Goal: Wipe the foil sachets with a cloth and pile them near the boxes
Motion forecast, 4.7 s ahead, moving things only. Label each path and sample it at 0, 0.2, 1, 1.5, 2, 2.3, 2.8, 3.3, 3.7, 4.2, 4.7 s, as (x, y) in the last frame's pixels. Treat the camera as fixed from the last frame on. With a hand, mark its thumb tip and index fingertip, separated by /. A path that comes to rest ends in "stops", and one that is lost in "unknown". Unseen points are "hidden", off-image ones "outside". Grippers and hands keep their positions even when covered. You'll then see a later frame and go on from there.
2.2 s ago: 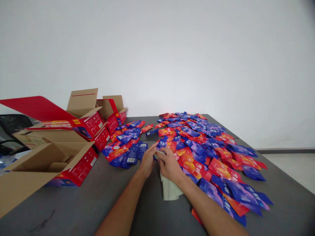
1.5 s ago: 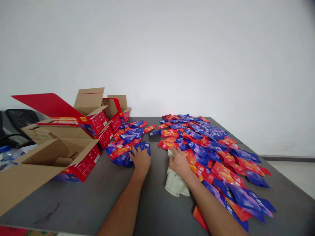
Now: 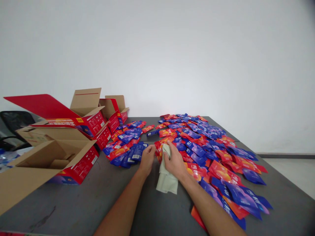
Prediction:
pale green cloth: (167, 177) (166, 181) (168, 186) (168, 182) (169, 178) (168, 178) (165, 177) (168, 184) (169, 178) (169, 187) (171, 182)
red-orange foil sachet: (159, 150) (158, 154) (159, 146) (160, 151) (160, 154) (159, 152) (158, 150) (161, 148) (161, 152) (157, 147) (136, 145)
left hand: (157, 146)/(158, 148) (155, 145)/(158, 146) (159, 149)/(160, 139) (161, 160)/(165, 143) (161, 161)/(165, 145) (160, 155)/(160, 142) (162, 150)/(164, 147) (159, 152)/(159, 140) (161, 154)/(163, 144) (157, 150)/(157, 142) (143, 149)/(145, 144)
right hand: (165, 153)/(167, 142) (164, 154)/(166, 144) (161, 157)/(156, 154) (164, 154)/(160, 149) (166, 151)/(164, 144) (167, 151)/(164, 144) (165, 152)/(164, 146) (164, 155)/(159, 149) (168, 151)/(163, 145) (164, 157)/(158, 154) (170, 155)/(169, 147)

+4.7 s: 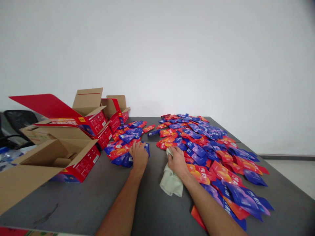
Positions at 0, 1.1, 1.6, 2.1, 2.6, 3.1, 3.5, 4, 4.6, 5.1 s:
pale green cloth: (171, 182) (175, 186) (172, 184) (170, 177) (169, 175) (169, 187) (167, 177) (169, 181) (169, 177) (170, 182)
red-orange foil sachet: (163, 146) (162, 150) (160, 152) (163, 150) (163, 153) (159, 147) (158, 149) (160, 154) (162, 153) (161, 152)
left hand: (144, 148)/(146, 144) (160, 158)/(161, 146) (160, 157)/(161, 148) (165, 160)/(163, 142) (166, 161)/(168, 145) (159, 156)/(158, 140) (156, 155)/(153, 140) (162, 149)/(164, 144) (161, 147)/(163, 143) (160, 148)/(161, 143)
right hand: (171, 155)/(169, 147) (166, 161)/(165, 148) (166, 157)/(163, 149) (169, 151)/(165, 144) (171, 148)/(167, 142) (161, 158)/(155, 153) (168, 150)/(166, 143) (166, 152)/(162, 148) (168, 151)/(163, 144) (166, 154)/(161, 148)

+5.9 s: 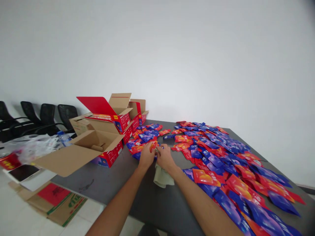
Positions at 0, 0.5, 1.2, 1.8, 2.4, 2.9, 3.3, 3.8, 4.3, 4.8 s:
pale green cloth: (162, 177) (164, 176) (181, 170) (184, 173) (190, 182) (189, 182) (186, 181) (188, 177) (188, 190) (186, 179)
red-orange foil sachet: (154, 147) (146, 149) (156, 148) stops
blue foil sachet: (169, 137) (169, 137) (172, 136) (175, 143) (178, 156) (178, 158) (178, 156) (181, 159) (178, 150) (176, 154)
left hand: (155, 149)/(155, 142) (151, 149)/(152, 146) (169, 139)/(170, 132) (172, 145)/(174, 144) (177, 165)/(183, 151) (180, 162)/(184, 150) (180, 158)/(181, 146) (180, 168)/(187, 149) (175, 156)/(179, 145) (176, 152)/(176, 147)
right hand: (159, 153)/(155, 151) (161, 154)/(158, 151) (177, 150)/(174, 148) (181, 150)/(178, 145) (184, 156)/(184, 146) (184, 156)/(185, 146) (183, 157)/(181, 150) (189, 154)/(187, 146) (178, 163)/(172, 159) (187, 154)/(185, 147)

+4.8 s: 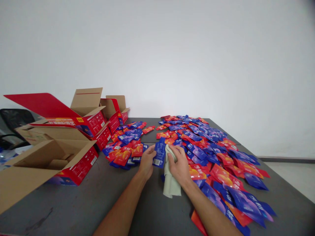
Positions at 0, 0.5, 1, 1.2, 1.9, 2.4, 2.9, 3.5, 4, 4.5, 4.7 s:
pale green cloth: (171, 182) (170, 184) (172, 190) (173, 182) (175, 192) (178, 188) stops
blue foil sachet: (159, 154) (160, 157) (160, 156) (164, 159) (155, 146) (140, 148) (139, 153) stops
red-orange foil sachet: hidden hidden hidden hidden (163, 145) (163, 145) (163, 145) (163, 145) (169, 144) (167, 147) (167, 152)
left hand: (159, 152)/(159, 145) (160, 150)/(163, 149) (157, 147)/(162, 148) (162, 149)/(166, 150) (155, 153)/(156, 143) (147, 153)/(147, 146) (165, 159)/(164, 148) (164, 157)/(161, 148) (168, 147)/(169, 141) (162, 148)/(166, 146) (164, 153)/(166, 148)
right hand: (170, 153)/(168, 145) (166, 156)/(163, 150) (164, 160)/(159, 154) (172, 153)/(169, 145) (167, 161)/(162, 155) (173, 158)/(170, 153) (173, 158)/(172, 154) (174, 158)/(172, 153) (175, 158)/(172, 153) (174, 157)/(170, 150) (171, 157)/(167, 150)

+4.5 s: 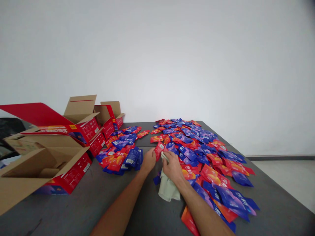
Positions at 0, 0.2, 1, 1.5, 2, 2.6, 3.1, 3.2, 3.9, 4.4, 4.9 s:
pale green cloth: (168, 187) (167, 188) (165, 185) (163, 190) (164, 190) (160, 184) (166, 181) (166, 180) (166, 195) (170, 190) (172, 189)
red-orange foil sachet: (159, 150) (158, 155) (157, 158) (156, 152) (153, 153) (155, 156) (157, 159) (158, 159) (150, 149) (134, 149) (139, 148)
left hand: (154, 151)/(159, 150) (156, 156)/(158, 151) (159, 163)/(161, 150) (155, 164)/(157, 147) (154, 158)/(153, 148) (158, 157)/(160, 150) (159, 158)/(161, 149) (160, 159)/(162, 149) (150, 153)/(153, 146) (136, 154)/(138, 149) (163, 174)/(163, 165)
right hand: (165, 159)/(162, 153) (162, 160)/(158, 154) (163, 157)/(159, 150) (157, 161)/(151, 156) (157, 161)/(152, 155) (158, 159)/(155, 151) (166, 155)/(163, 147) (167, 154)/(165, 147) (158, 165)/(152, 161) (164, 161)/(160, 156) (167, 160)/(163, 155)

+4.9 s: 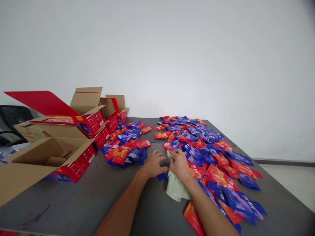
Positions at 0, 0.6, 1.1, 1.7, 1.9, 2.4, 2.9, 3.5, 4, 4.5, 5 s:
pale green cloth: (176, 186) (176, 185) (171, 190) (170, 184) (172, 178) (170, 185) (169, 188) (166, 183) (167, 185) (168, 188) (167, 192)
blue foil sachet: (162, 175) (165, 162) (162, 150) (163, 154) (166, 157) (164, 154) (162, 148) (162, 151) (162, 152) (163, 152) (155, 146)
left hand: (167, 170)/(168, 162) (162, 166)/(163, 160) (161, 163)/(165, 146) (162, 166)/(164, 143) (164, 169)/(169, 146) (161, 169)/(167, 146) (160, 150)/(162, 144) (162, 151)/(162, 147) (159, 148)/(162, 143) (160, 149)/(163, 144) (156, 151)/(157, 143)
right hand: (172, 157)/(168, 152) (172, 157)/(167, 153) (163, 159)/(158, 153) (166, 156)/(162, 149) (172, 152)/(169, 144) (165, 157)/(160, 150) (163, 159)/(157, 153) (164, 156)/(161, 148) (166, 156)/(162, 149) (164, 158)/(158, 152) (162, 162)/(156, 157)

